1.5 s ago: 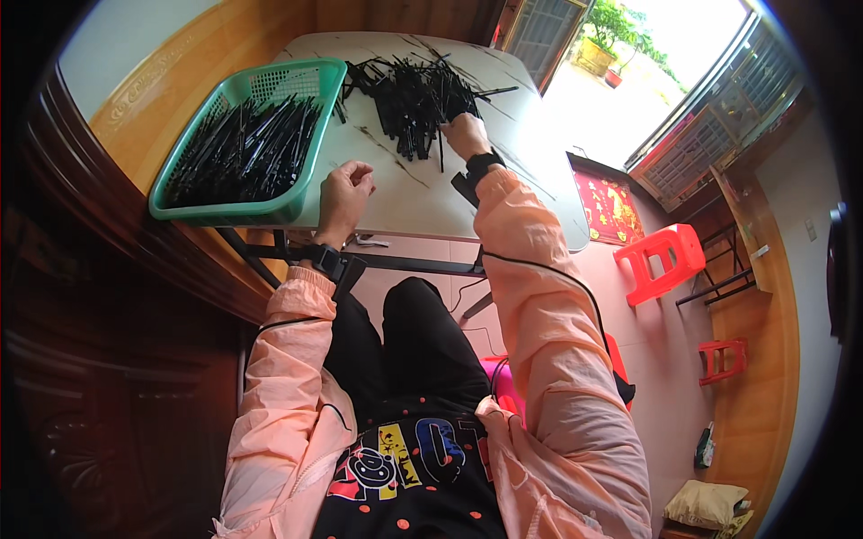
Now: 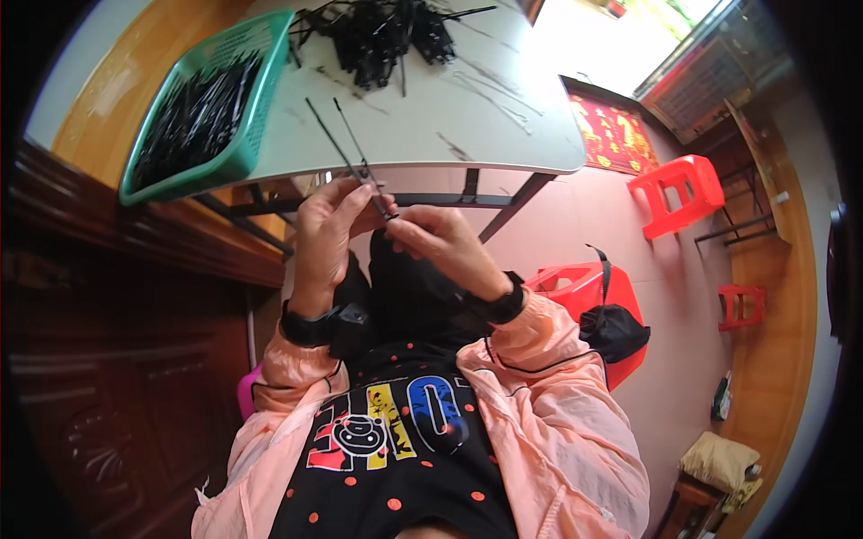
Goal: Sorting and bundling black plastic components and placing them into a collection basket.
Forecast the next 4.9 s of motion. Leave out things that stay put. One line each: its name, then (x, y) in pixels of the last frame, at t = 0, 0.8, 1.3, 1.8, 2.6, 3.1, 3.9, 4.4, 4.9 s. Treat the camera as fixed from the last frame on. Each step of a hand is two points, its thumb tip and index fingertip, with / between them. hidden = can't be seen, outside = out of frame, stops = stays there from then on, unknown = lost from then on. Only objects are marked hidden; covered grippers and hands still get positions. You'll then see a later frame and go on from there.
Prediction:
black hinged rib piece: (356, 164) (342, 183) hidden hidden (346, 183) (353, 191) (379, 210) (381, 212) (385, 202)
thin metal wire: (494, 105) (494, 105) (493, 100) (482, 111) (452, 142) (393, 207) (393, 242) (392, 241) (397, 232)
left hand: (363, 187)/(373, 185) (341, 200)/(349, 199) unknown
right hand: (395, 225)/(393, 239) (541, 130)/(543, 125) (534, 130)/(539, 130) (547, 122)/(549, 118) (542, 139)/(530, 127) (424, 215)/(407, 205) (404, 246)/(399, 249) (402, 247)/(398, 248) (405, 244)/(402, 236)

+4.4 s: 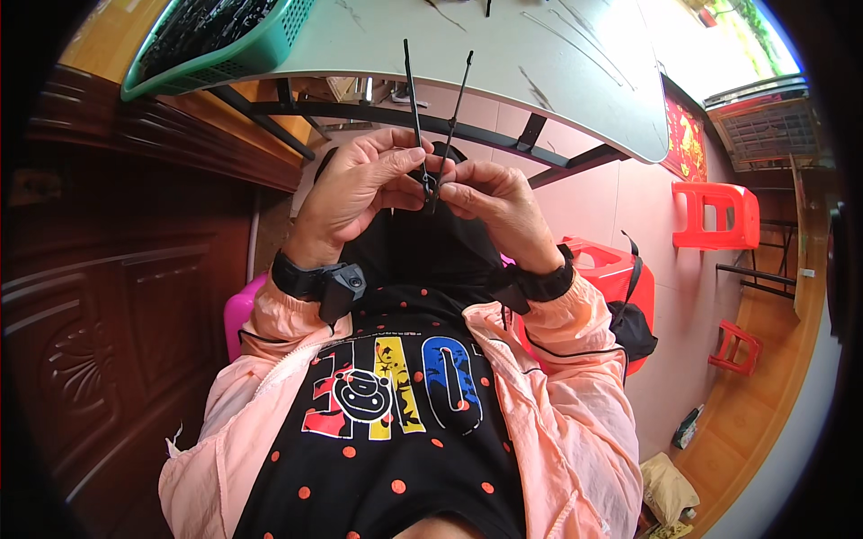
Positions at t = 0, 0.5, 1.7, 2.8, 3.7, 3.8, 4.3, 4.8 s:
black hinged rib piece: (430, 139) (438, 129) (410, 115) (385, 97) (447, 138) (452, 149) (450, 153) (428, 144)
thin metal wire: (442, 181) (449, 170) (446, 169) (467, 170) (476, 152) (476, 159) (463, 184) (463, 170)
left hand: (418, 148)/(430, 145) (427, 163)/(440, 143) (422, 141)/(430, 128) (380, 100)/(418, 90) (436, 156)/(439, 172) (439, 168)/(438, 180) (431, 202)/(431, 199) (413, 152)/(426, 161)
right hand: (447, 187)/(440, 186) (449, 183)/(448, 172) (475, 173)/(472, 161) (499, 188)/(497, 187) (535, 135)/(522, 137) (538, 137)/(523, 141) (532, 154)/(511, 158) (535, 142)/(519, 147)

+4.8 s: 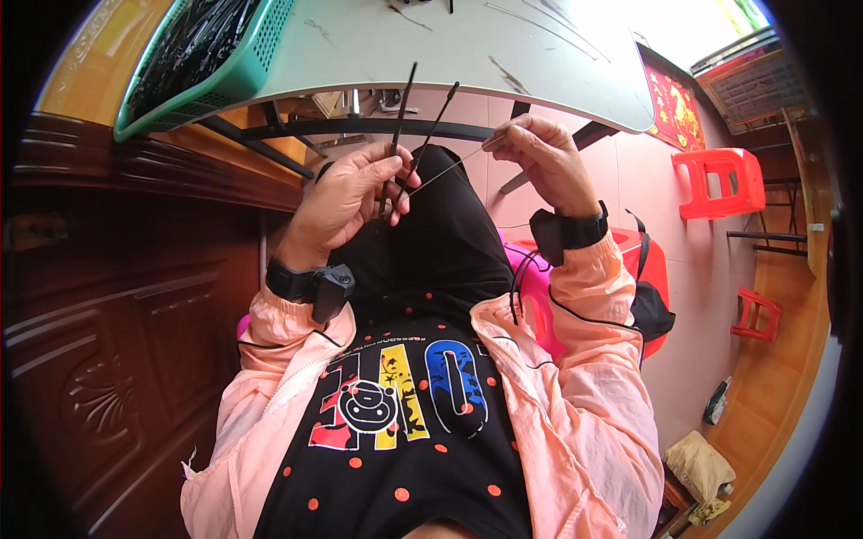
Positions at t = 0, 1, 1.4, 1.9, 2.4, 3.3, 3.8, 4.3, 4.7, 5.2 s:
black hinged rib piece: (409, 146) (421, 176) (419, 157) (426, 169) (429, 170) (431, 170) (429, 160) hidden hidden hidden
left hand: (395, 156)/(410, 163) (414, 223)/(426, 198) (413, 192)/(424, 176) (412, 198)/(422, 187) (408, 191)/(421, 188) (412, 193)/(419, 191) (403, 186)/(413, 176) (182, 48)/(187, 22) (174, 30)/(164, 27) outside
right hand: (516, 129)/(501, 136) (493, 135)/(477, 145) (501, 126)/(484, 132) (493, 137)/(480, 144) (498, 138)/(484, 144) (502, 140)/(487, 144) (501, 138)/(485, 118) (524, 135)/(503, 117) (514, 139)/(494, 124) (521, 90)/(500, 85)

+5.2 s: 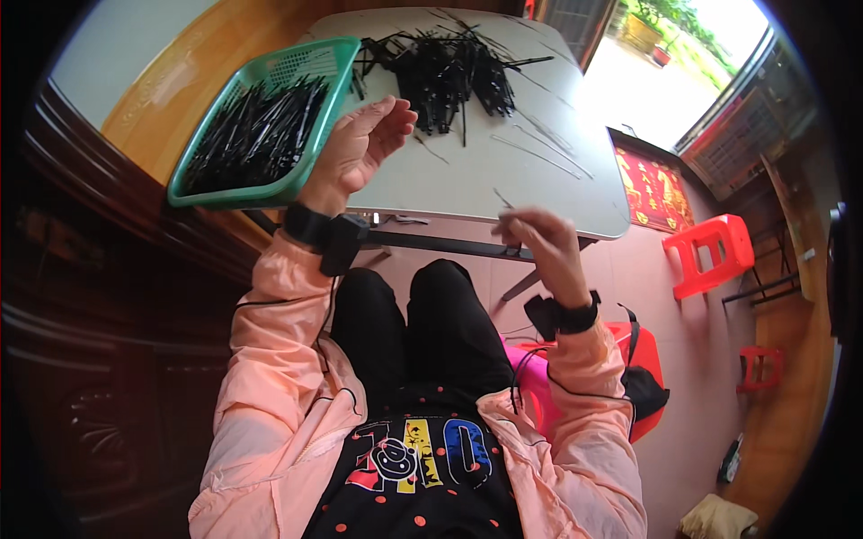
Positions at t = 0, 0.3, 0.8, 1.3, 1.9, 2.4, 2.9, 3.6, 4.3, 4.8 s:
black hinged rib piece: (464, 124) (464, 124) (475, 121) (501, 125) (525, 71) (462, 165) (462, 202) (412, 184) (416, 190) (413, 182)
left hand: (382, 100)/(397, 104) (387, 120)/(407, 123) (393, 129)/(411, 131) (400, 130)/(416, 131) (399, 133)/(415, 133) (390, 135)/(394, 117) (420, 196)/(435, 183) (411, 195)/(419, 200) (410, 203)/(421, 205) (405, 201)/(416, 198)
right hand: (516, 220)/(500, 216) (480, 129)/(480, 135) (475, 124)/(486, 135) (495, 127)/(503, 129) (525, 100)/(533, 101) (485, 198)/(486, 196) (508, 208)/(503, 217) (582, 169)/(581, 167) (570, 179)/(570, 177) (590, 171)/(594, 168)

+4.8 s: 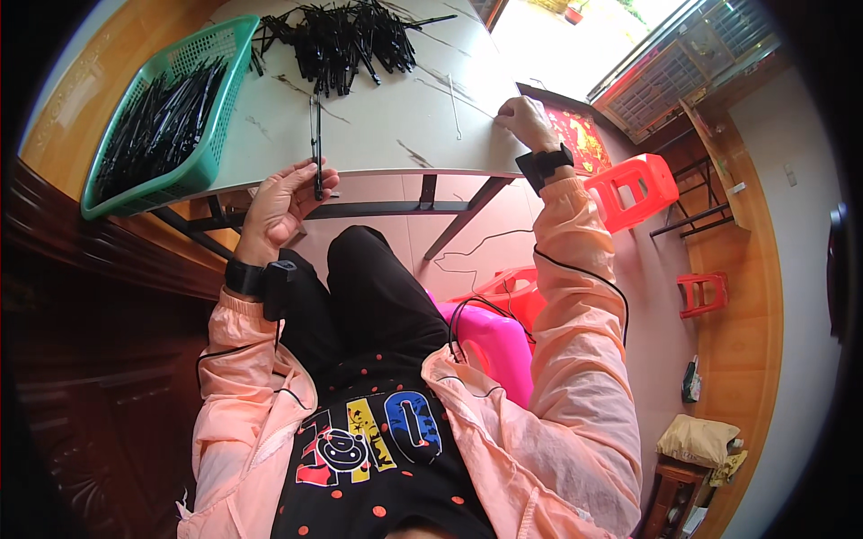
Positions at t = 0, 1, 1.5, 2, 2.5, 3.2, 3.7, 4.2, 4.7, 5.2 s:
black hinged rib piece: (317, 146) (314, 144) (299, 128) (301, 127) (337, 151) (322, 166) (335, 174) (319, 176) (330, 178) (336, 185)
thin metal wire: (454, 106) (410, 124) (378, 138) (354, 195) (372, 214) (365, 204) (363, 216) (363, 218) (365, 228) (367, 231)
left hand: (310, 165)/(321, 161) (311, 169)/(323, 163) (301, 154)/(311, 143) (304, 158)/(312, 148) (335, 181)/(344, 170) (326, 184)/(331, 180) (321, 190)/(326, 185) (321, 196)/(326, 188) (325, 197)/(333, 188) (328, 204)/(334, 194)
right hand: (498, 116)/(502, 114) (458, 58)/(459, 60) (442, 136)/(434, 133) (400, 219)/(396, 218) (401, 217)/(393, 211) (397, 224)/(390, 223) (392, 232)/(384, 229) (393, 232)/(385, 232) (389, 235)/(378, 240) (389, 239)/(382, 242)

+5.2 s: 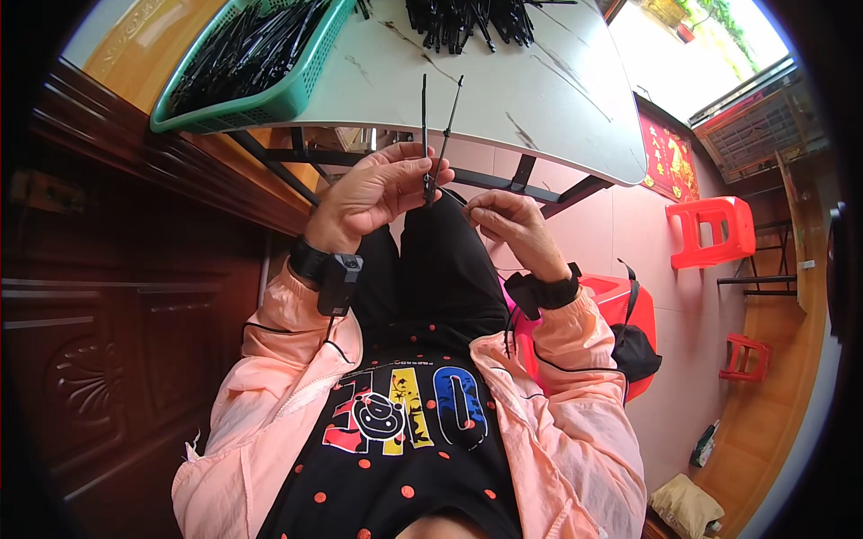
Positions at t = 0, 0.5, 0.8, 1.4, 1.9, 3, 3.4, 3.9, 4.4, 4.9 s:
black hinged rib piece: (434, 141) (444, 139) (446, 136) (432, 133) (417, 135) (446, 143) (457, 169) (452, 181) stops
thin metal wire: (454, 197) (460, 197) (465, 193) (460, 193) (449, 198) (488, 165) (480, 168) (477, 169) (473, 174) (465, 174)
left hand: (422, 159)/(430, 151) (430, 168)/(440, 150) (436, 169)/(446, 146) (430, 170)/(438, 147) (420, 178)/(421, 158) (426, 189)/(431, 160) (431, 215)/(441, 189) (429, 225)/(440, 199) (430, 227)/(443, 203) (428, 213)/(438, 193)
right hand: (477, 211)/(469, 212) (480, 204)/(475, 203) (485, 201)/(481, 195) (482, 202)/(477, 198) (471, 207)/(470, 202) (531, 148)/(532, 142) (518, 153)/(517, 141) (515, 135)/(509, 133) (525, 130)/(509, 133) (520, 133)/(505, 138)

